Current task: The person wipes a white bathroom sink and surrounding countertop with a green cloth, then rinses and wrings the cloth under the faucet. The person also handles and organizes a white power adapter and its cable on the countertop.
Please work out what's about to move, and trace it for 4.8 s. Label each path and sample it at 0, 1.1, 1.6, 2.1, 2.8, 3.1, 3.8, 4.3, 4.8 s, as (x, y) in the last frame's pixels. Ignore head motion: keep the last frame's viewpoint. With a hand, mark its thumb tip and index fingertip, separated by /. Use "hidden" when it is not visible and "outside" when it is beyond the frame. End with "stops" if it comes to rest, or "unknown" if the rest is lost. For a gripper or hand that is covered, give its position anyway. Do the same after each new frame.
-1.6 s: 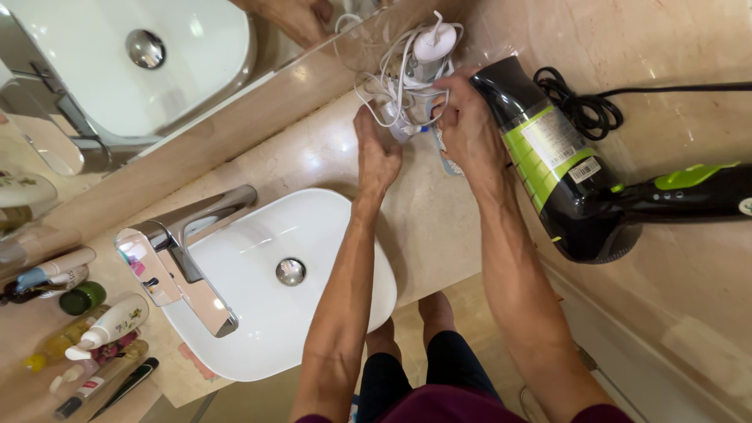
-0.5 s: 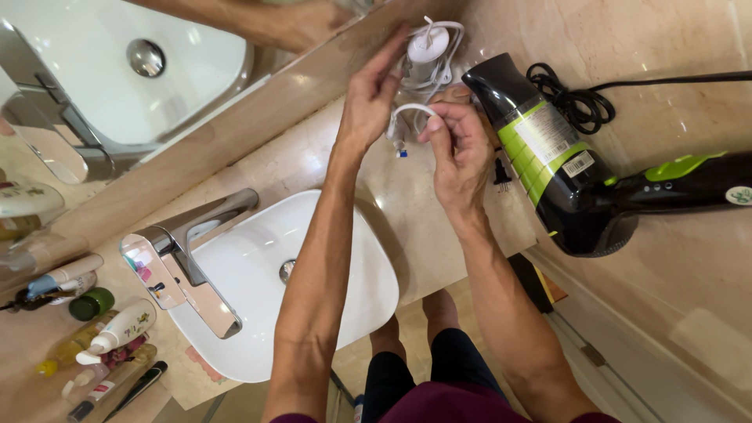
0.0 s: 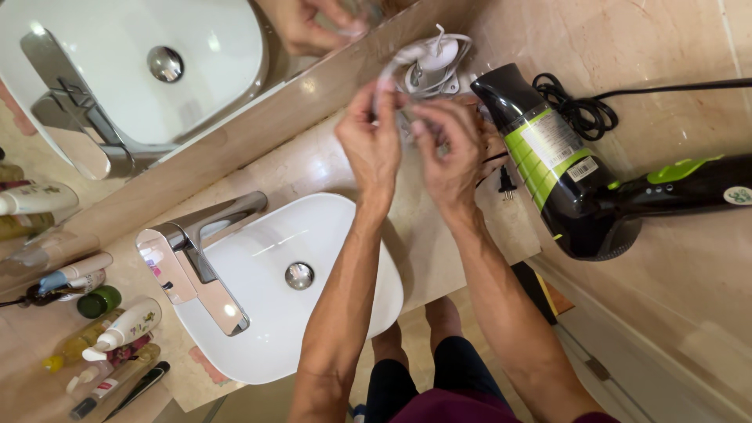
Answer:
white coiled power cable: (411, 73) (426, 75) (424, 83) (419, 76) (432, 69) (438, 72) (422, 63) (451, 72) (408, 91)
electric toothbrush on white charging base: hidden (407, 120) (408, 115) (408, 100) (414, 91) (418, 94) (411, 116) (411, 116) (410, 124)
left hand: (387, 84)/(395, 80) (425, 154)/(402, 103) (407, 125)/(390, 86) (407, 120)/(388, 82) (422, 124)/(385, 81) (425, 111)/(400, 84) (382, 108)/(379, 87) (424, 51)/(437, 27) (387, 107)/(392, 86)
right hand: (420, 123)/(419, 111) (470, 67)/(472, 91) (472, 98)/(449, 114) (434, 107)/(437, 84) (444, 95)/(446, 77) (453, 99)/(460, 89) (420, 70)/(426, 81) (437, 130)/(441, 114) (399, 138)/(417, 119)

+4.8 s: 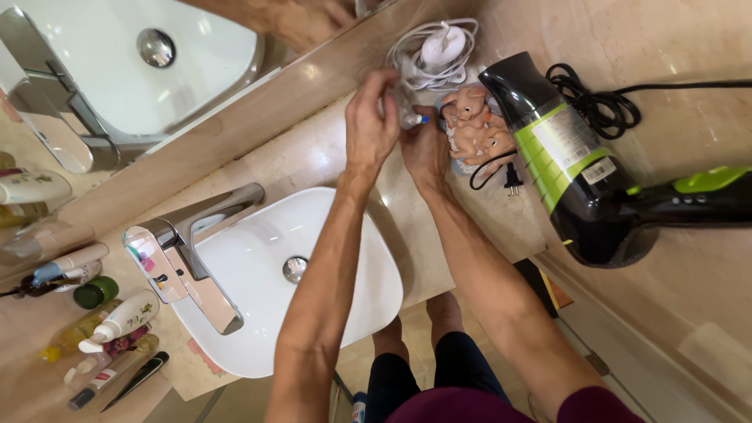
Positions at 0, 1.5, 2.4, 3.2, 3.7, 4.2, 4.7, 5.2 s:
white coiled power cable: (430, 68) (430, 68) (430, 68) (430, 68) (430, 68) (430, 68) (391, 48) (379, 53)
electric toothbrush on white charging base: (408, 114) (402, 104) (377, 113) (377, 113) (377, 113) (352, 89) (326, 112) (322, 115)
left hand: (385, 94)/(390, 70) (408, 125)/(372, 81) (436, 249)/(426, 222) (423, 263)/(415, 249) (401, 128)/(357, 109) (356, 107)/(349, 72) (333, 133)/(330, 77) (326, 139)/(328, 80)
right hand: (399, 126)/(418, 106) (445, 269)/(454, 241) (463, 341)/(477, 319) (535, 371)/(551, 349) (500, 318)/(509, 298) (393, 134)/(394, 109) (375, 71)/(393, 69) (374, 102)/(378, 99)

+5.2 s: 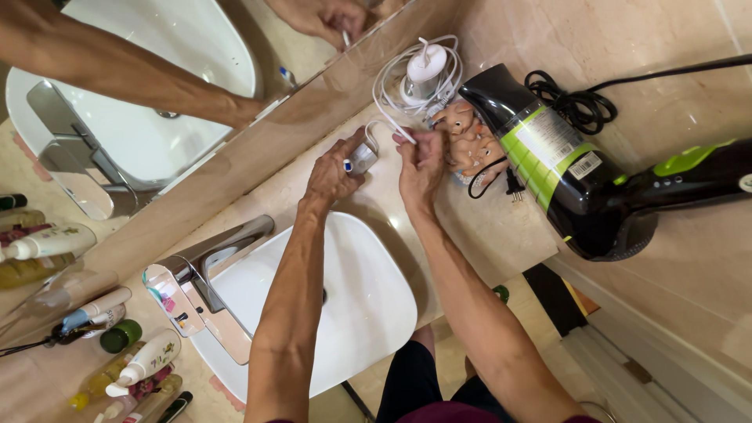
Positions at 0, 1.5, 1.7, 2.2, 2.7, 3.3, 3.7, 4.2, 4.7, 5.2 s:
white coiled power cable: (414, 96) (431, 80) (425, 82) (429, 84) (426, 90) (434, 95) (434, 92) (443, 97) stops
electric toothbrush on white charging base: (361, 159) (405, 142) (402, 132) (390, 127) (393, 134) (390, 130) (383, 129) (382, 131) (377, 126) (374, 125)
white water flosser with nozzle: (424, 68) (450, 52) (452, 62) (452, 69) (447, 68) (450, 68) (447, 73) stops
left hand: (362, 181)/(361, 127) (405, 158)/(404, 102) (401, 154)/(400, 100) (394, 146)/(387, 98) (393, 153)/(396, 97) (387, 149)/(383, 117) (383, 139)/(370, 125) (382, 144)/(371, 128) (384, 133)/(361, 120) (388, 125)/(360, 128)
right hand: (407, 142)/(410, 139) (454, 36)/(453, 19) (416, 56)/(444, 30) (442, 82)/(459, 41) (459, 76)/(461, 36) (473, 78)/(466, 64) (441, 108)/(452, 88) (411, 111)/(405, 122) (411, 121)/(411, 119) (419, 220)/(422, 211)

